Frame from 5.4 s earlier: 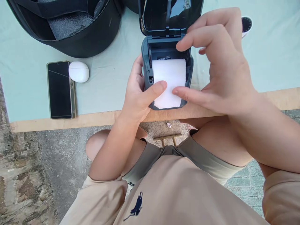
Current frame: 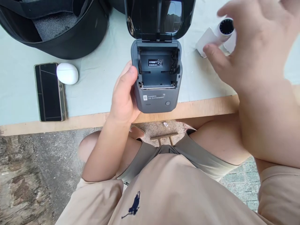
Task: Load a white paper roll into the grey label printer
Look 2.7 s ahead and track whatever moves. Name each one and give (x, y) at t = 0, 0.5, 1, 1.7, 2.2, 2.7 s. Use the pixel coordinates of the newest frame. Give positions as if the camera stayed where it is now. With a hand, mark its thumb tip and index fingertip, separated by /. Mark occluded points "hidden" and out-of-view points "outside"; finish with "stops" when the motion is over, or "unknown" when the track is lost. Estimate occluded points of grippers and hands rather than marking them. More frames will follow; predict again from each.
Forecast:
thin paper roll with black core: (222, 32) (214, 36) (181, 56) (149, 76) (156, 77) (159, 95)
left hand: (134, 63)/(151, 60) (132, 65)/(152, 65) (137, 67)/(152, 66) (150, 80)/(145, 63) (152, 89)/(142, 59) (154, 98)/(141, 56)

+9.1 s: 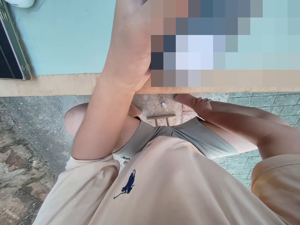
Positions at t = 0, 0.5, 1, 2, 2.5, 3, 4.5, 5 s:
grey label printer: hidden hidden (195, 2) outside hidden outside outside outside
thin paper roll with black core: hidden hidden (185, 52) hidden (202, 9) hidden hidden hidden
right hand: (191, 108)/(194, 102) (169, 101)/(173, 97) unknown

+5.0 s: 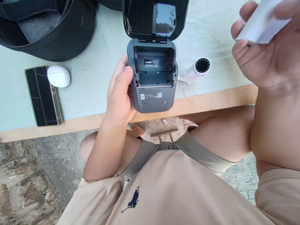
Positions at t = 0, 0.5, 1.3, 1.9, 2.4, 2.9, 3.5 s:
thick white paper roll: hidden (160, 58) (147, 78) (151, 82) (154, 84) (151, 84) (152, 99)
left hand: (131, 63)/(144, 54) (133, 68)/(140, 56) (147, 85)/(139, 57) (153, 92)/(140, 56) (155, 93)/(139, 53) (155, 90)/(147, 62) (152, 97)/(143, 64)

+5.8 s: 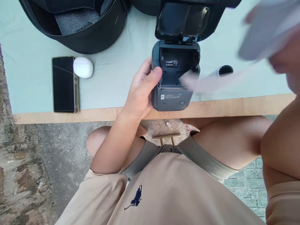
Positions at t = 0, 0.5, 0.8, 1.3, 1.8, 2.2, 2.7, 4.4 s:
thick white paper roll: hidden (286, 26) (270, 34) (270, 34) (270, 34) (270, 34) (270, 34) hidden
thin paper roll with black core: (221, 74) (221, 74) (221, 74) (231, 72) (240, 60) (182, 68) (178, 76) (176, 80)
left hand: (160, 63)/(172, 59) (160, 64)/(173, 53) (163, 62)/(175, 56) (161, 61)/(174, 58) (162, 60)/(171, 59) (160, 65)/(171, 64) (167, 74)/(167, 63) (175, 94)/(166, 58)

